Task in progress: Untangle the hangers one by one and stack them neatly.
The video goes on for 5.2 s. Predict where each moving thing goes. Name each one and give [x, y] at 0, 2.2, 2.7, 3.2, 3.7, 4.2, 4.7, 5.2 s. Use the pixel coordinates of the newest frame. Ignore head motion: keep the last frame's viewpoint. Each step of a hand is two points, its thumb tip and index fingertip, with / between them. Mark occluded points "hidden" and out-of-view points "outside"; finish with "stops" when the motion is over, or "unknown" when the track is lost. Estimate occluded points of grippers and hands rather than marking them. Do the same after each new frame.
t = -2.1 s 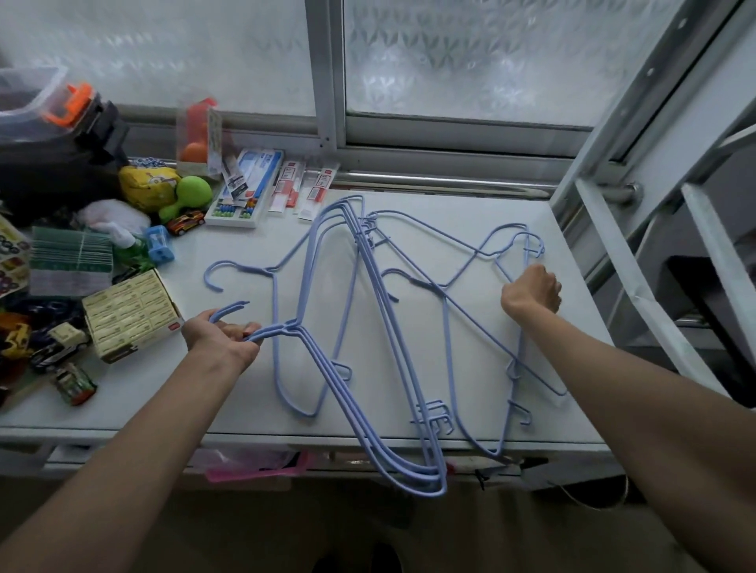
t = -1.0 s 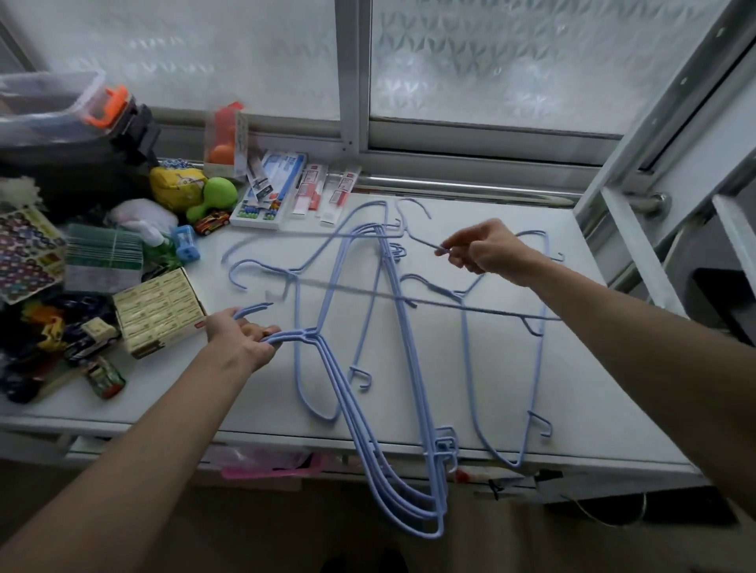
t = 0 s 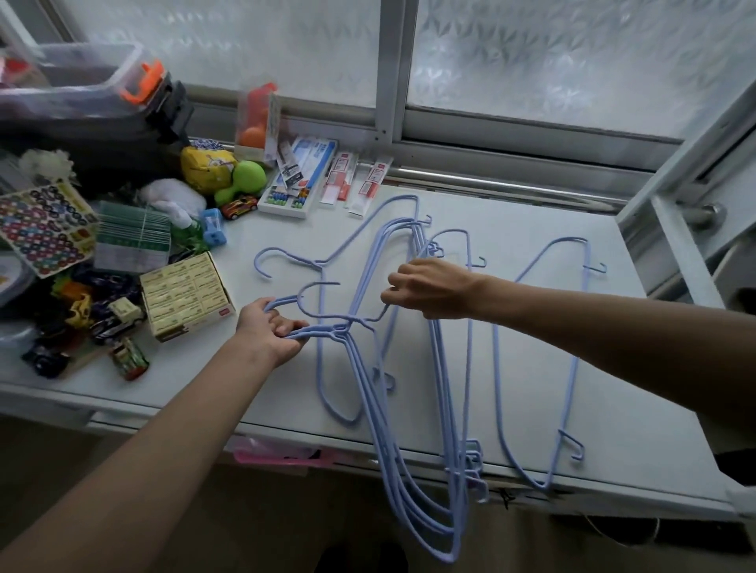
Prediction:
bunch of blue hangers: [402, 360] [396, 368] [399, 374] [399, 376] [402, 382] [405, 384] [405, 379] [406, 378]
blue clothes hanger: [540, 338] [544, 333] [583, 251] [581, 178] [516, 304] [514, 322] [557, 324] [482, 294]
left hand: [277, 302]/[264, 317] [267, 314]/[259, 319] [271, 311]/[273, 315] [281, 319]/[315, 318] [274, 326]/[286, 299] [281, 325]/[301, 304] [281, 333]/[312, 310] [284, 318]/[270, 332]
right hand: [427, 287]/[403, 292] [585, 299]/[593, 300] [641, 203]/[630, 202] [635, 187]/[628, 161] [583, 307]/[549, 284] [559, 316]/[542, 310] [600, 306]/[580, 308] [520, 301]/[508, 293]

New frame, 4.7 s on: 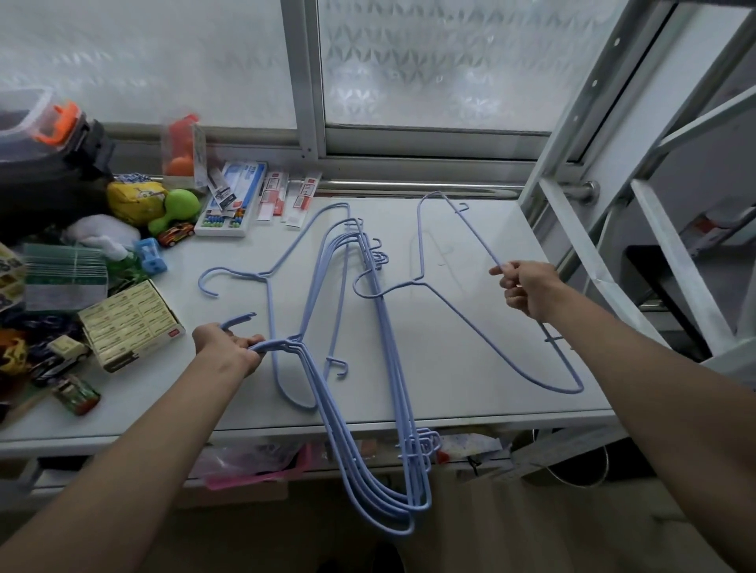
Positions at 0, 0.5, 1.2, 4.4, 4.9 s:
blue clothes hanger: [475, 289] [408, 273] [358, 353] hidden hidden
blue clothes hanger: [308, 297] [308, 297] [308, 297] [418, 319] [472, 327]
left hand: [234, 339]/[261, 315] [234, 325]/[222, 337] [233, 311]/[231, 320] [224, 342]/[229, 344] [224, 335]/[255, 321]
right hand: [508, 270]/[492, 274] [443, 276]/[431, 269] [404, 331]/[410, 346] [469, 280]/[493, 276] [508, 263]/[490, 255]

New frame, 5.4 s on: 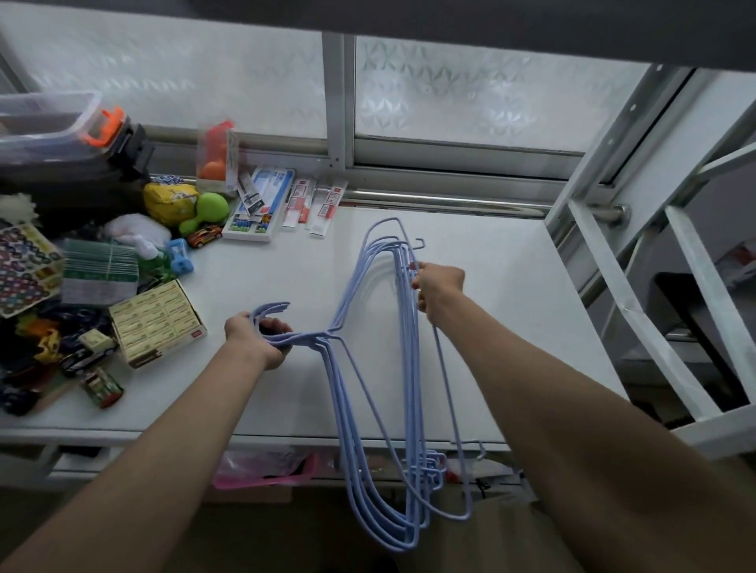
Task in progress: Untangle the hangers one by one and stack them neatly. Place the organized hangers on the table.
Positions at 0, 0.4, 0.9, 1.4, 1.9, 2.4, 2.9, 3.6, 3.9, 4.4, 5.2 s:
bunch of blue hangers: [378, 369] [378, 368] [381, 368] [377, 368] [378, 367] [379, 364] [376, 363] [368, 367] [371, 367] [367, 365] [376, 324]
left hand: [260, 318]/[265, 303] [263, 326]/[265, 326] [283, 301]/[274, 318] [276, 325]/[260, 319] [261, 316]/[262, 307] [260, 315]/[266, 313] [260, 311]/[260, 304] [249, 310]/[251, 304] [260, 324]/[250, 311] [251, 332]/[245, 318] [278, 291]/[259, 281]
right hand: [423, 277]/[407, 268] [420, 287]/[410, 285] [403, 294]/[418, 286] [409, 293]/[419, 285] [423, 280]/[417, 257] [414, 277]/[421, 274] [406, 275]/[413, 274] [418, 275]/[419, 276] [416, 274]/[418, 270] [390, 293]/[418, 303] [418, 298]/[421, 305]

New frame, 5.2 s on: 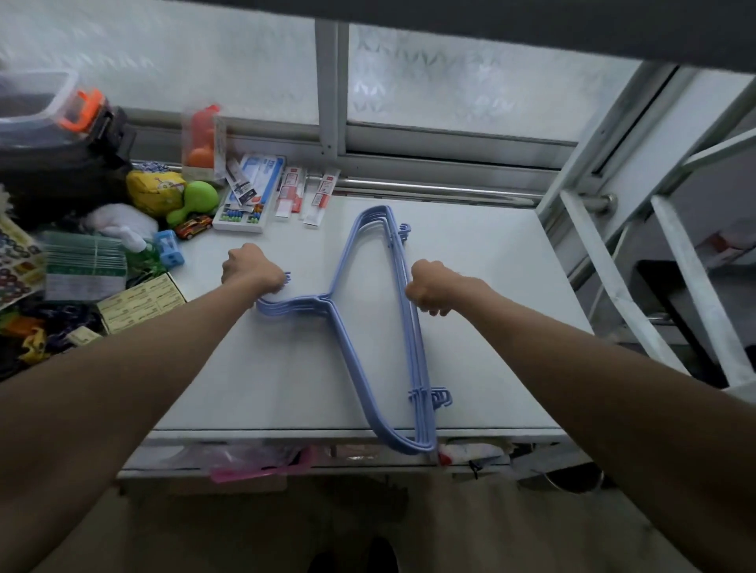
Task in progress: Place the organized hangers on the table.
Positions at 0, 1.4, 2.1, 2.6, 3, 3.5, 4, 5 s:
bunch of blue hangers: [378, 317] [376, 316] [377, 317] [424, 313] [499, 310] [543, 304] stops
left hand: [277, 284]/[256, 274] [263, 295]/[259, 286] [262, 295]/[259, 284] [315, 288]/[307, 276] [396, 278]/[385, 266] [446, 269]/[437, 260] [451, 267]/[446, 258] [455, 261]/[454, 259]
right hand: [420, 290]/[424, 297] [403, 336]/[407, 325] [410, 335]/[409, 326] [465, 330]/[462, 317] [540, 324]/[541, 312] [581, 318]/[582, 307] [587, 317]/[591, 308] [586, 308]/[593, 302]

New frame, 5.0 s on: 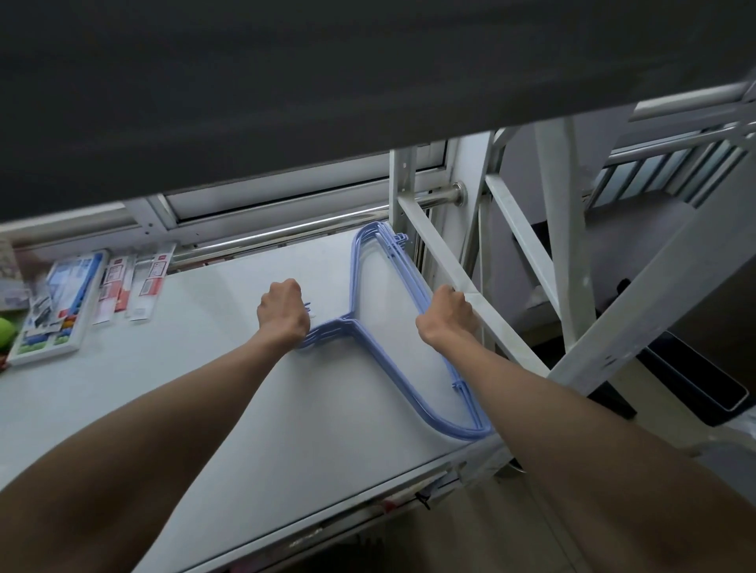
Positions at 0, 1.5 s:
right hand: [432, 315]/[439, 306] [403, 230]/[396, 222]

